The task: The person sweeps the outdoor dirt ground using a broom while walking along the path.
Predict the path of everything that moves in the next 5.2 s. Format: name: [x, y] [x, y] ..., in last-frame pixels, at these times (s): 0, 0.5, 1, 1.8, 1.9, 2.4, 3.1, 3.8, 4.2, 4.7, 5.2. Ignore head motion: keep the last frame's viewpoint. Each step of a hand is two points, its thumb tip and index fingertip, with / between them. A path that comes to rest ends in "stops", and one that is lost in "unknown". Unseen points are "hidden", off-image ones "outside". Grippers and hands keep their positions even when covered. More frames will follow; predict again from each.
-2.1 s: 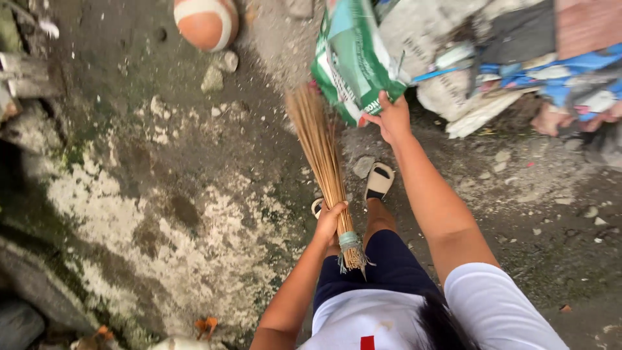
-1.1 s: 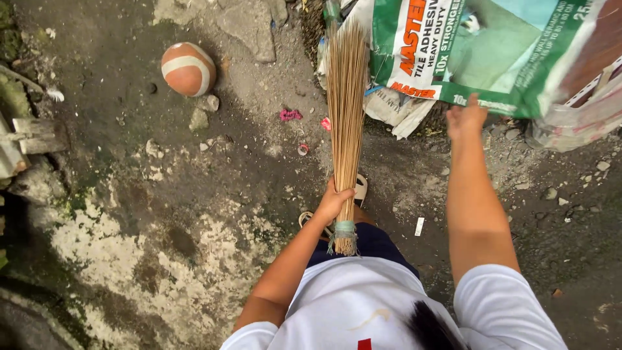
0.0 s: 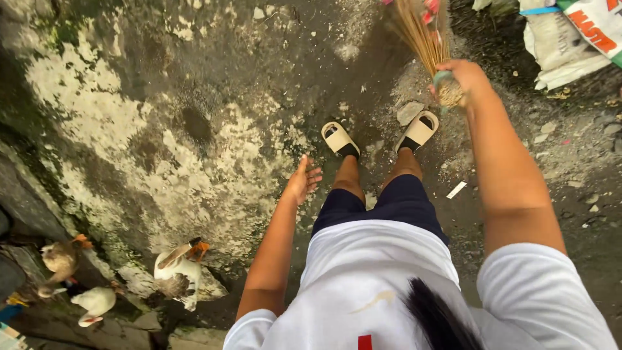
stick broom: [431, 49] [300, 133] [267, 107] [304, 66] [342, 29] [427, 80] outside outside outside outside outside
left hand: [305, 156]/[314, 160] [279, 161]/[285, 160] [271, 148]/[280, 148] [270, 113]/[274, 110] [269, 99]/[274, 97] [325, 26]/[330, 30] outside outside outside outside outside
right hand: [438, 67]/[432, 73] [312, 135]/[313, 135] [286, 131]/[284, 139] [328, 74]/[324, 88] [356, 50]/[352, 56] [431, 95]/[412, 93] outside outside outside outside outside

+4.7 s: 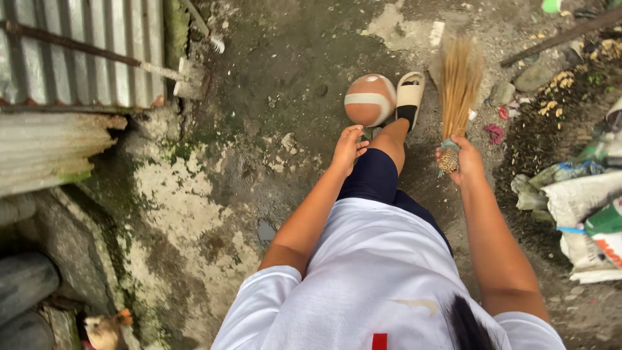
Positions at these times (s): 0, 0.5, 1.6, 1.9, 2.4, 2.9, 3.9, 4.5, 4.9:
stick broom: [456, 105] [350, 107] [335, 57] [249, 25] [181, 17] [158, 1] outside outside outside
left hand: [357, 128]/[361, 126] [312, 144]/[315, 142] [232, 121]/[238, 121] [216, 112]/[224, 113] [186, 97]/[193, 96] [164, 53]/[172, 54] [126, 13]/[134, 17] outside outside
right hand: [452, 136]/[446, 138] [354, 131]/[351, 138] [336, 74]/[327, 82] [257, 44]/[251, 57] [198, 19]/[196, 31] [180, 2]/[172, 16] outside outside outside

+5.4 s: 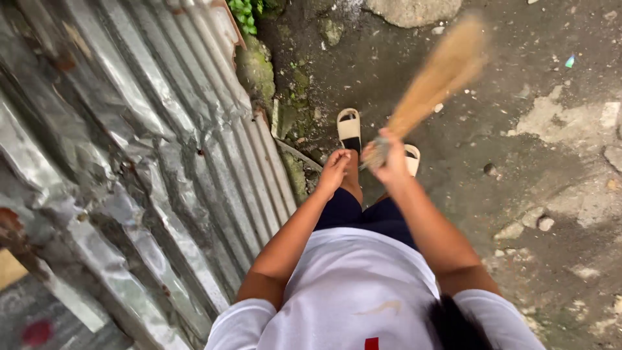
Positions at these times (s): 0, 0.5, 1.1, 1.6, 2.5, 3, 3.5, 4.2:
stick broom: [424, 94] [418, 85] [505, 69] [558, 94] outside outside outside outside
left hand: [348, 158]/[352, 154] [301, 145]/[304, 143] [359, 107]/[360, 107] [484, 87]/[482, 88] outside outside outside outside
right hand: [385, 130]/[379, 136] [417, 108]/[406, 112] [511, 96]/[496, 102] [557, 123]/[540, 126] outside outside outside outside

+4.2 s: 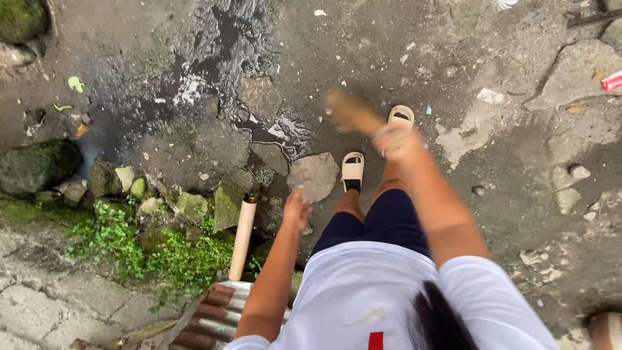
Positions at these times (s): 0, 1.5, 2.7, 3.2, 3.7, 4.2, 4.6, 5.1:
stick broom: [362, 119] [313, 36] outside outside outside outside [531, 94] [512, 82]
left hand: [301, 188]/[299, 190] [276, 92]/[270, 92] [327, 32]/[325, 37] [363, 0]/[364, 5] outside outside outside [456, 21]/[450, 25]
right hand: [389, 132]/[386, 136] [337, 58]/[338, 54] [366, 19]/[357, 30] outside outside [581, 26]/[563, 26] [476, 150]/[467, 136] [485, 95]/[482, 84]

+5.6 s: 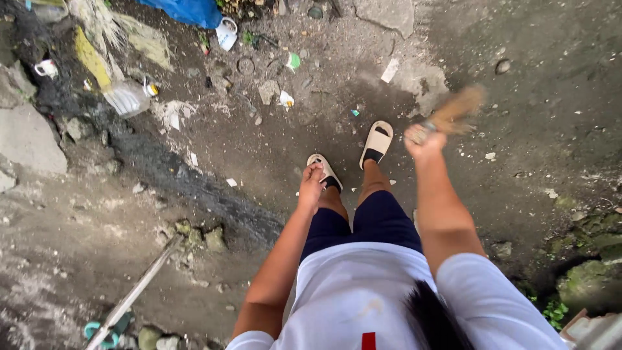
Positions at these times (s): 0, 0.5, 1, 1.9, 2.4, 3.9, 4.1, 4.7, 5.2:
stick broom: [449, 114] [436, 90] [474, 39] outside outside outside outside outside [298, 184]
left hand: [320, 166]/[322, 164] [345, 135]/[346, 133] [347, 83]/[349, 84] [392, 49]/[392, 56] [393, 51]/[395, 56] [396, 54]/[398, 56] [384, 70]/[385, 71] [361, 113]/[363, 110] [317, 204]/[320, 199]
right hand: [437, 125]/[423, 126] [435, 125]/[419, 129] [473, 85]/[453, 91] outside outside outside outside outside/[404, 20] [325, 170]/[327, 177]

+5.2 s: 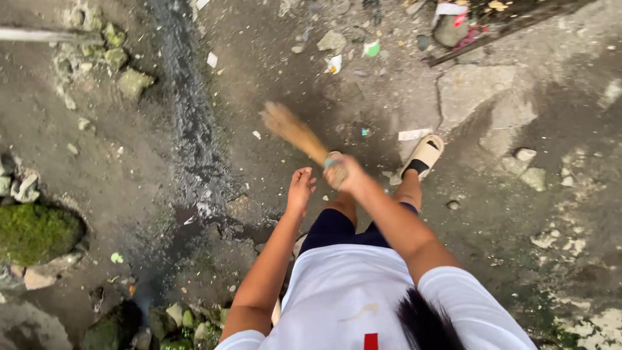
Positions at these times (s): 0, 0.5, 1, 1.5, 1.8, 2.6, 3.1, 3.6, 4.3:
stick broom: [304, 140] [360, 99] [414, 22] [403, 16] outside outside outside outside outside
left hand: [308, 171]/[311, 169] [297, 167]/[300, 165] [292, 131]/[297, 130] [301, 93]/[307, 92] [249, 89]/[256, 87] outside outside outside outside
right hand: [334, 155]/[330, 160] [362, 124]/[350, 131] [449, 52]/[436, 53] [429, 40]/[416, 43] outside/[322, 8] outside outside outside outside

